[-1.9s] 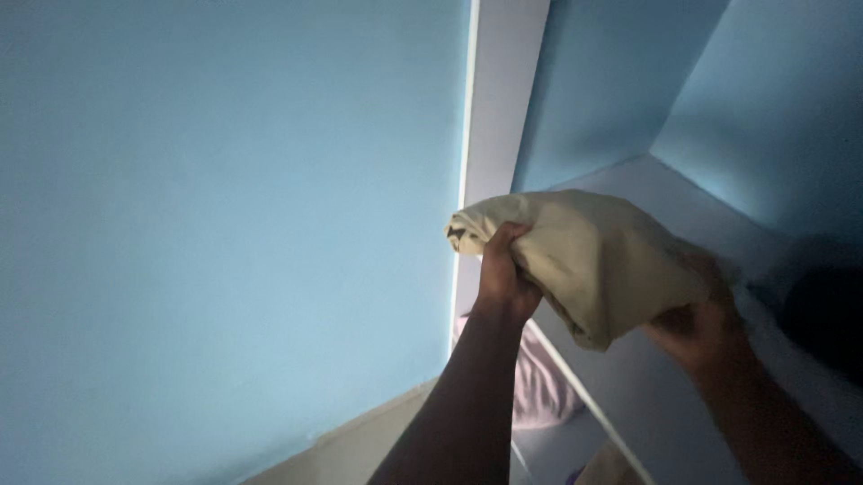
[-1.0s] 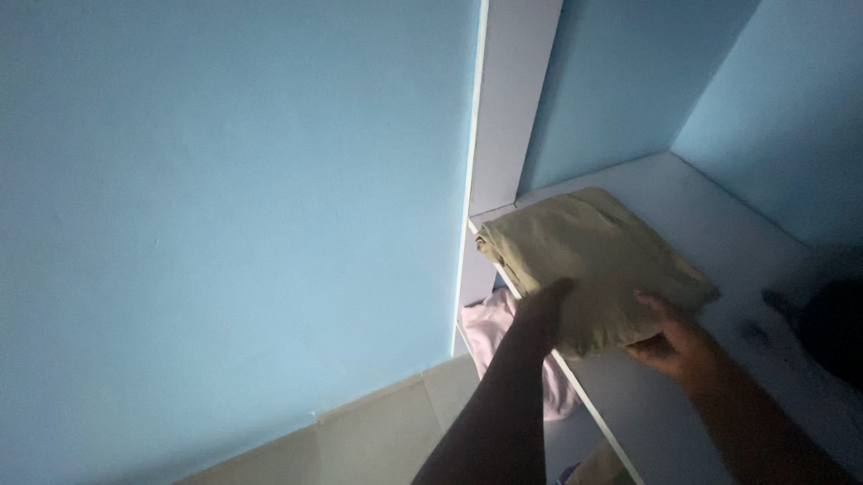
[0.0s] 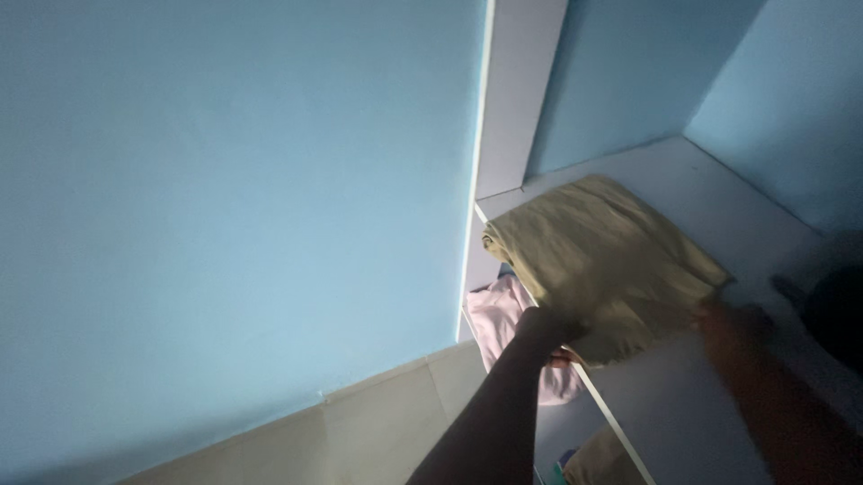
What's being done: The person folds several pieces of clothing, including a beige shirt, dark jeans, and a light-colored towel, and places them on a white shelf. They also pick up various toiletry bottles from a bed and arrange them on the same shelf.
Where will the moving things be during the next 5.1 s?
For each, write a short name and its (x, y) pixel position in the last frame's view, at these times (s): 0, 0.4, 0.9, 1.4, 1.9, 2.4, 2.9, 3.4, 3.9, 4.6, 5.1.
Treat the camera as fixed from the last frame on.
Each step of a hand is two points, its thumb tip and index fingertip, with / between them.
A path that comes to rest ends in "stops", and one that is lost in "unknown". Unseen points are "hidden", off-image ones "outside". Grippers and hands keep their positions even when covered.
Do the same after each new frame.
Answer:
folded beige garment: (605, 264) (610, 273) (610, 274) (612, 283) (604, 284) (606, 287) (617, 279) (614, 270) (630, 277) hidden hidden
left hand: (581, 327)/(570, 329) (549, 292)/(537, 310) (528, 275)/(528, 284) (518, 257)/(519, 267) (520, 254)/(518, 263) (524, 257)/(524, 262) (585, 302)/(571, 248) (595, 346)/(587, 285) (513, 329)/(482, 277) outside/(135, 480) outside
right hand: (697, 326)/(708, 312) (700, 333)/(704, 311) (683, 241)/(693, 252) (652, 231)/(665, 238) (610, 227)/(630, 228) (620, 216)/(635, 221) (590, 252)/(599, 234) (608, 297)/(610, 269) (525, 253)/(529, 253) outside unknown

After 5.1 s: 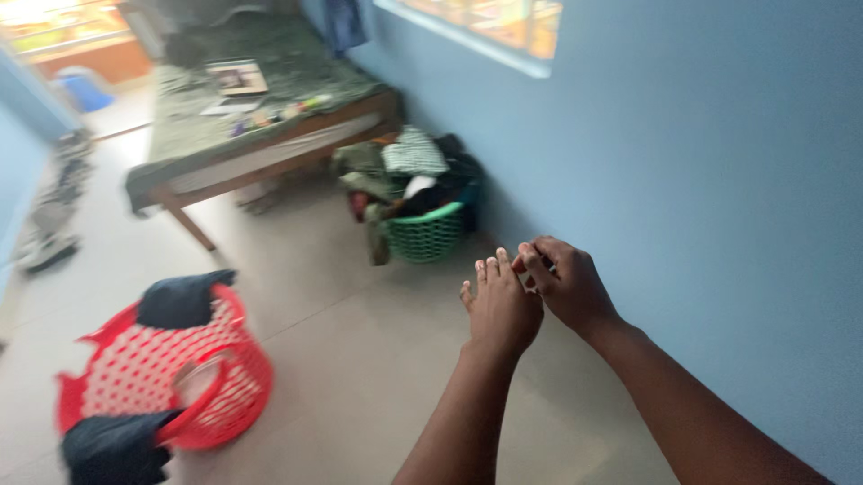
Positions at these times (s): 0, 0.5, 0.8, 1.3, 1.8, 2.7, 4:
folded dark blue jeans: (115, 449) (115, 449) (115, 449) (115, 449) (115, 449) (115, 449) (199, 334)
left hand: (528, 292)/(497, 251) (326, 279)/(284, 251) (257, 273)/(206, 254) (142, 286)/(103, 283) (94, 307)/(74, 305) (97, 308)/(93, 307) (115, 299)/(99, 291)
right hand: (522, 245)/(521, 264) (284, 239)/(292, 250) (216, 236)/(224, 243) (152, 234)/(159, 236) (122, 259)/(131, 258) (154, 279)/(160, 280) (167, 294)/(199, 301)

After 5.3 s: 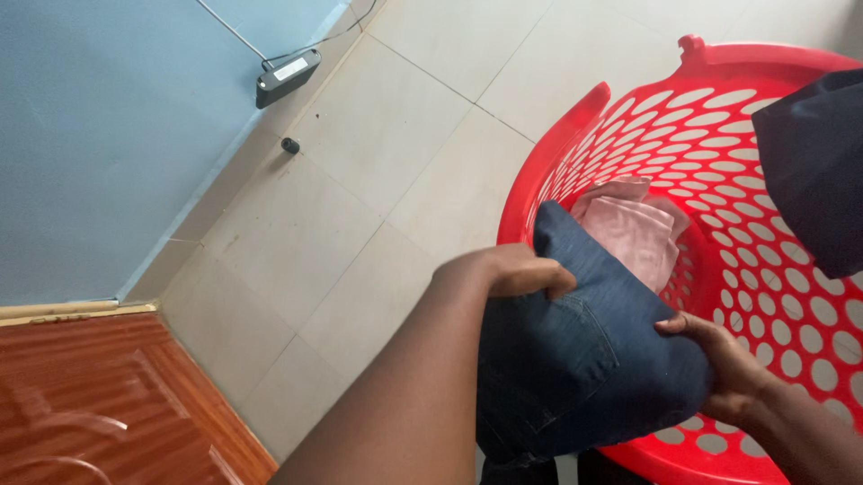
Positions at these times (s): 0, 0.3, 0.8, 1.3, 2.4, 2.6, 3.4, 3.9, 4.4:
folded dark blue jeans: (580, 350) (576, 327) (573, 306) (552, 307) (605, 342) (690, 394) hidden hidden hidden
left hand: (561, 295)/(543, 301) (559, 261)/(524, 230) (578, 234)/(537, 200) (548, 253)/(533, 192) (619, 238)/(590, 226) (639, 227)/(631, 251) (752, 89)/(775, 113) outside outside
right hand: (659, 324)/(639, 322) (672, 290)/(652, 305) (616, 311)/(594, 324) (602, 307)/(588, 324) (747, 276)/(679, 270) (832, 246)/(725, 267) unknown

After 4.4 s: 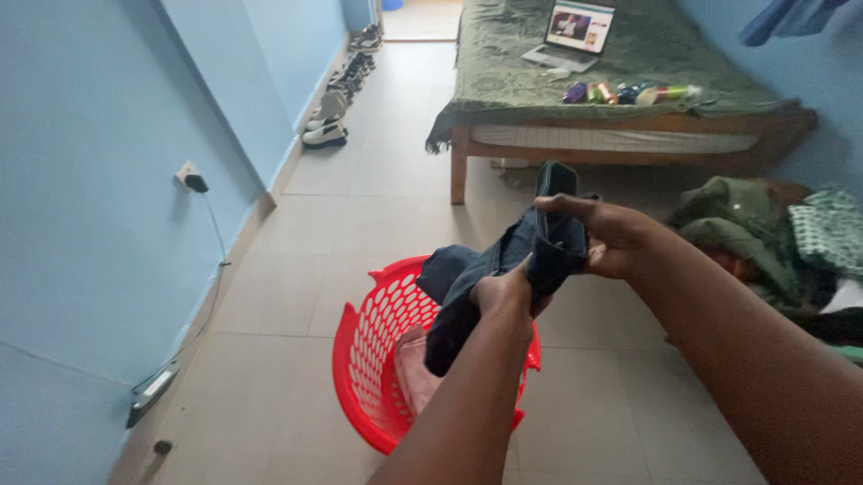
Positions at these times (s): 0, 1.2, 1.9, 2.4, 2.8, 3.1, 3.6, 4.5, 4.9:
folded dark blue jeans: (519, 263) (650, 299) (598, 306) (611, 335) (603, 357) (634, 357) (667, 324) (805, 397) outside
left hand: (536, 251)/(520, 281) (587, 233)/(597, 217) (547, 208)/(554, 245) (510, 309)/(505, 330) (497, 320)/(508, 337) (507, 305)/(527, 319) (555, 298)/(582, 300) (745, 361)/(750, 327) outside
right hand: (544, 201)/(547, 216) (683, 181)/(689, 167) (680, 247)/(666, 276) (709, 284)/(678, 302) (704, 306)/(686, 320) (729, 289)/(705, 316) outside/(766, 320) outside outside

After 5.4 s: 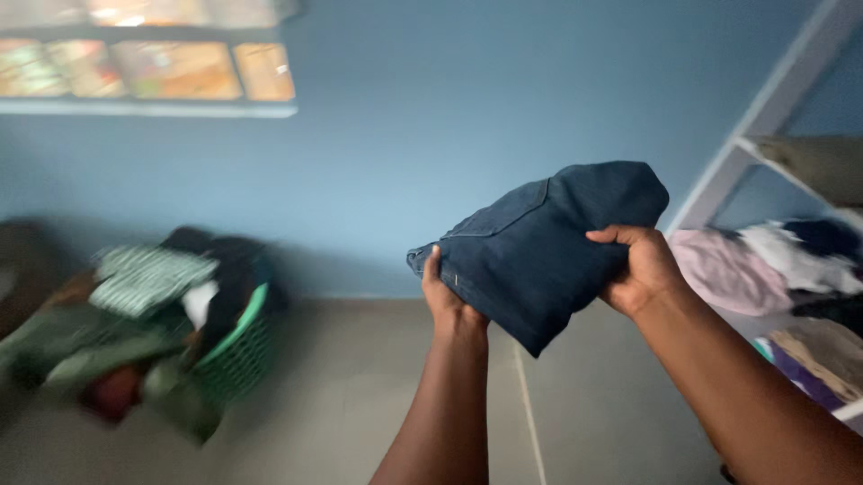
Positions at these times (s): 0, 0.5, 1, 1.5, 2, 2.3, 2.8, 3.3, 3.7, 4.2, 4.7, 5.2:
folded dark blue jeans: (542, 248) (695, 192) (829, 178) outside outside outside outside outside outside outside outside outside
left hand: (432, 249)/(462, 239) (604, 191)/(616, 188) (724, 172)/(729, 174) (820, 135)/(815, 123) outside (833, 140)/(827, 144) (847, 216)/(807, 185) (829, 219)/(777, 192) (827, 229)/(769, 188) (839, 227)/(810, 183) (836, 209)/(811, 172) (791, 199)/(774, 165)
right hand: (592, 233)/(586, 214) (764, 215)/(754, 214) outside outside outside outside outside outside outside outside (838, 201)/outside (809, 181)/(809, 167)

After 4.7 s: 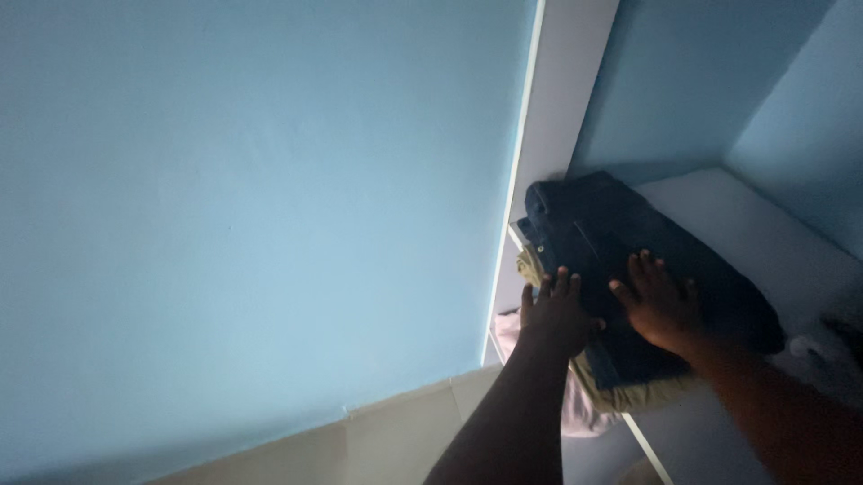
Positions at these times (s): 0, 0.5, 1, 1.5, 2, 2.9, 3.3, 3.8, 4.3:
left hand: (604, 325)/(572, 269) (551, 323)/(529, 270) (415, 317)/(415, 313) outside unknown
right hand: (612, 288)/(633, 255) (566, 295)/(563, 273) (458, 316)/(444, 312) outside unknown

